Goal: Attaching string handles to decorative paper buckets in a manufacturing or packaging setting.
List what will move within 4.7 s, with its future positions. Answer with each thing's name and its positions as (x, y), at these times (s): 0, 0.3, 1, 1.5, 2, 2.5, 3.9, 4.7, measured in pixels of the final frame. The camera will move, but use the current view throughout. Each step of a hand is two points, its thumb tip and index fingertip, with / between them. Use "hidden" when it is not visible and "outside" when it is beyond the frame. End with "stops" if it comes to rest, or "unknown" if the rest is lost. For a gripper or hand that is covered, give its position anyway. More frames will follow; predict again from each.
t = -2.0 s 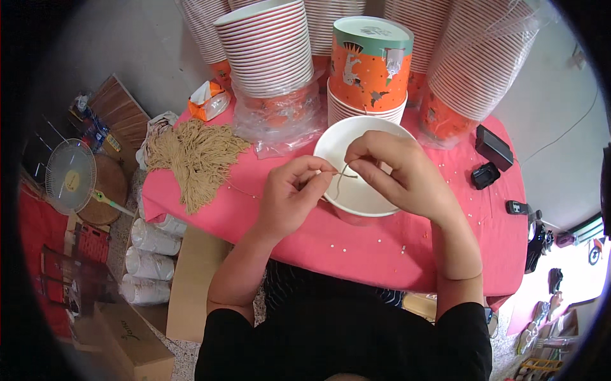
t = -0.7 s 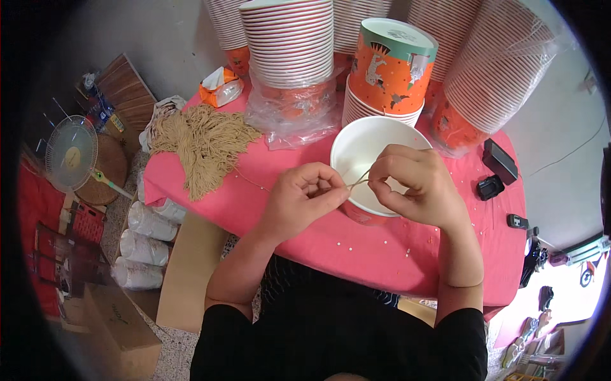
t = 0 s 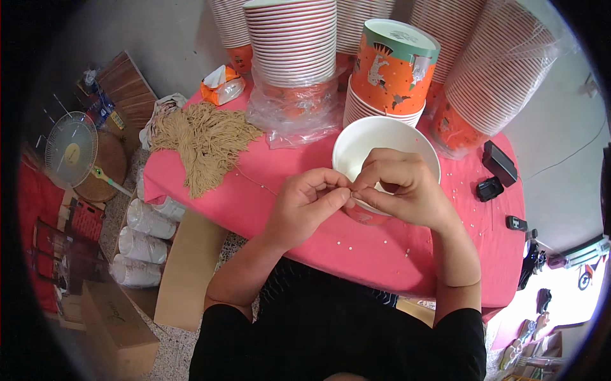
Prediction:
left hand: (345, 191)/(351, 185) (336, 188)/(341, 184) (348, 190)/(353, 188) (349, 198)/(348, 195) (338, 190)/(340, 186) (342, 190)/(340, 177) (335, 189)/(340, 191) (345, 191)/(345, 184)
right hand: (362, 197)/(361, 192) (378, 179)/(379, 177) (368, 192)/(374, 189) (361, 186)/(366, 186) (357, 193)/(357, 185) (358, 194)/(358, 186) (352, 190)/(357, 183) (360, 191)/(364, 181)

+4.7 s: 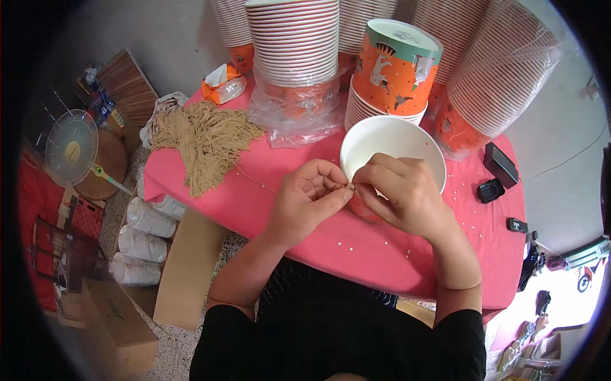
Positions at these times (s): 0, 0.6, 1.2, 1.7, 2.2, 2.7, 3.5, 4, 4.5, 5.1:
orange Halloween paper bucket: (390, 166) (390, 166) (387, 167) (385, 168) (382, 171) (382, 172) (382, 168) (388, 173) (391, 173) (357, 181)
tan twine string: (350, 187) (350, 187) (355, 176) (356, 181) (354, 181) (357, 179) (361, 170) (390, 154) (399, 152) (418, 139)
left hand: (346, 192)/(346, 185) (339, 187)/(345, 187) (346, 183)/(348, 176) (345, 187)/(346, 180) (342, 181)/(338, 177) (341, 190)/(337, 186) (345, 176)/(344, 170) (337, 176)/(336, 171) (343, 210)/(349, 193) (320, 144)/(325, 134)
right hand: (361, 192)/(365, 182) (359, 193)/(359, 182) (362, 184)/(371, 177) (368, 183)/(372, 179) (369, 185)/(372, 179) (373, 185)/(374, 172) (381, 176)/(384, 166) (439, 139)/(444, 134) (441, 130)/(446, 127) (492, 151)/(466, 137)

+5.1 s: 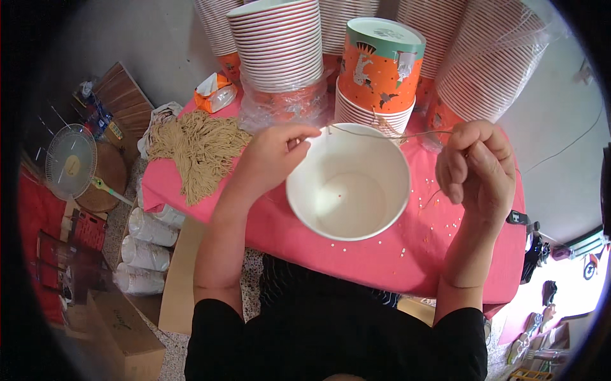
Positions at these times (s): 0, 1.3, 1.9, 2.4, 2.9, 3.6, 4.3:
orange Halloween paper bucket: (348, 182) (341, 188) (341, 188) (340, 188) (367, 171) (368, 171) (373, 174)
tan twine string: (401, 136) (352, 163) (345, 189) (355, 198) (421, 116) (421, 115) (393, 146)
left hand: (310, 146)/(314, 136) (339, 197)/(339, 193) (337, 193)/(332, 195) (318, 239)/(322, 220) (315, 238)/(328, 226) (317, 237)/(330, 223) (348, 230)/(344, 218)
right hand: (480, 143)/(451, 130) (389, 197)/(374, 158) (356, 193)/(354, 189) (357, 204)/(356, 202) (361, 232)/(365, 228) (358, 233)/(360, 229) (361, 219)/(356, 217)

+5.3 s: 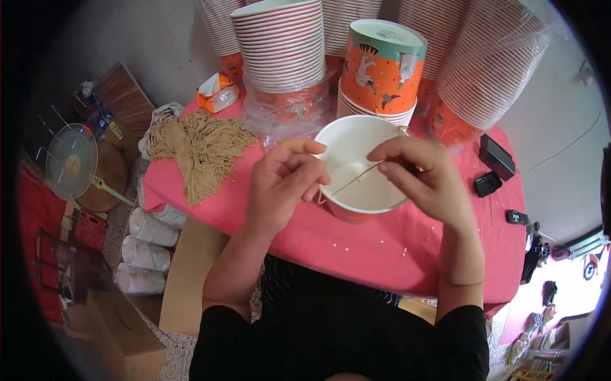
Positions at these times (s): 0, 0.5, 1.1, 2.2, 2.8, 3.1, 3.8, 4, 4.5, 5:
tan twine string: (355, 179) (349, 175) (359, 185) (350, 187) (354, 190) (353, 190) (341, 196) (347, 197) (349, 198) (339, 197)
left hand: (312, 163)/(312, 150) (336, 181)/(341, 173) (351, 192)/(349, 192) (334, 187)/(337, 185) (331, 184)/(333, 181) (339, 192)/(342, 184) (343, 201)/(340, 196) (343, 200)/(342, 196) (340, 199)/(339, 195) (323, 186)/(328, 190)
right hand: (385, 171)/(376, 160) (362, 173)/(358, 164) (362, 177)/(353, 160) (367, 194)/(374, 189) (377, 190)/(382, 187) (357, 188)/(363, 186) (349, 191)/(360, 191) (350, 193)/(362, 198) (345, 191)/(369, 213) (345, 199)/(347, 188)

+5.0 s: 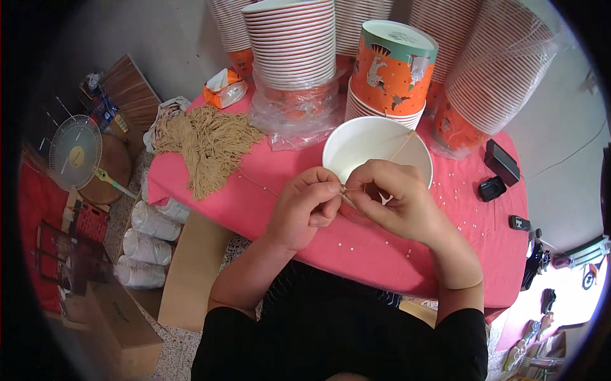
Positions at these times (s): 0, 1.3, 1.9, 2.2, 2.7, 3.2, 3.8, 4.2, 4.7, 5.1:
orange Halloween paper bucket: (376, 169) (368, 173) (372, 168) (372, 170) (378, 172) (381, 172) (349, 159) (321, 132) (365, 126) (426, 32)
tan twine string: (347, 195) (349, 185) (361, 178) (362, 172) (390, 155) (395, 153) (390, 170) (342, 161) (402, 111) (427, 90)
left hand: (331, 185)/(336, 189) (330, 194)/(329, 190) (355, 187)/(358, 176) (342, 180)/(341, 175) (332, 192)/(334, 187) (334, 192)/(341, 185) (296, 173)/(300, 167) (244, 153)/(254, 149) (284, 141)/(287, 131) (305, 144)/(307, 137)
right hand: (353, 198)/(355, 187) (371, 183)/(374, 176) (376, 178)/(382, 172) (385, 176)/(385, 166) (438, 125)/(441, 121) (438, 129)/(442, 122) (437, 182)/(447, 166) (388, 172)/(385, 152) (433, 116)/(440, 113) (494, 5)/(480, 7)

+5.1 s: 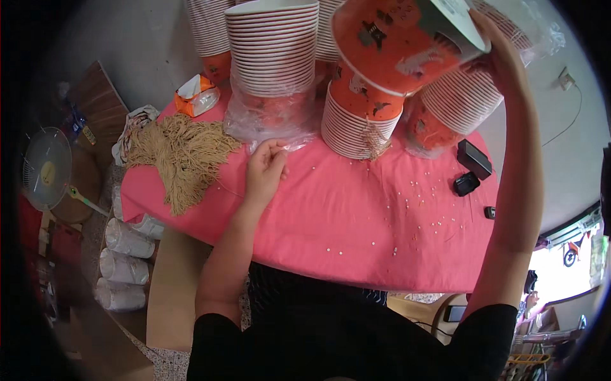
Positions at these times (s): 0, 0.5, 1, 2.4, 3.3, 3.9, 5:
orange Halloween paper bucket: (406, 40) (380, 56) (372, 72) stops
tan twine string: (406, 95) (380, 106) (375, 119) hidden hidden hidden hidden
orange Halloween paper bucket: (271, 7) (271, 7) hidden (267, 10) (270, 5) (315, 158) (326, 171)
left hand: (284, 152)/(286, 145) (292, 163)/(294, 158) (294, 167)/(295, 163) (300, 172)/(299, 162) (305, 173)/(305, 165) (239, 136)/(257, 125) unknown
right hand: (477, 17)/(462, 17) (421, 23)/(423, 50) (412, 38)/(411, 65) (292, 7)/outside outside (371, 116)/(371, 111) (366, 177)/(359, 168)

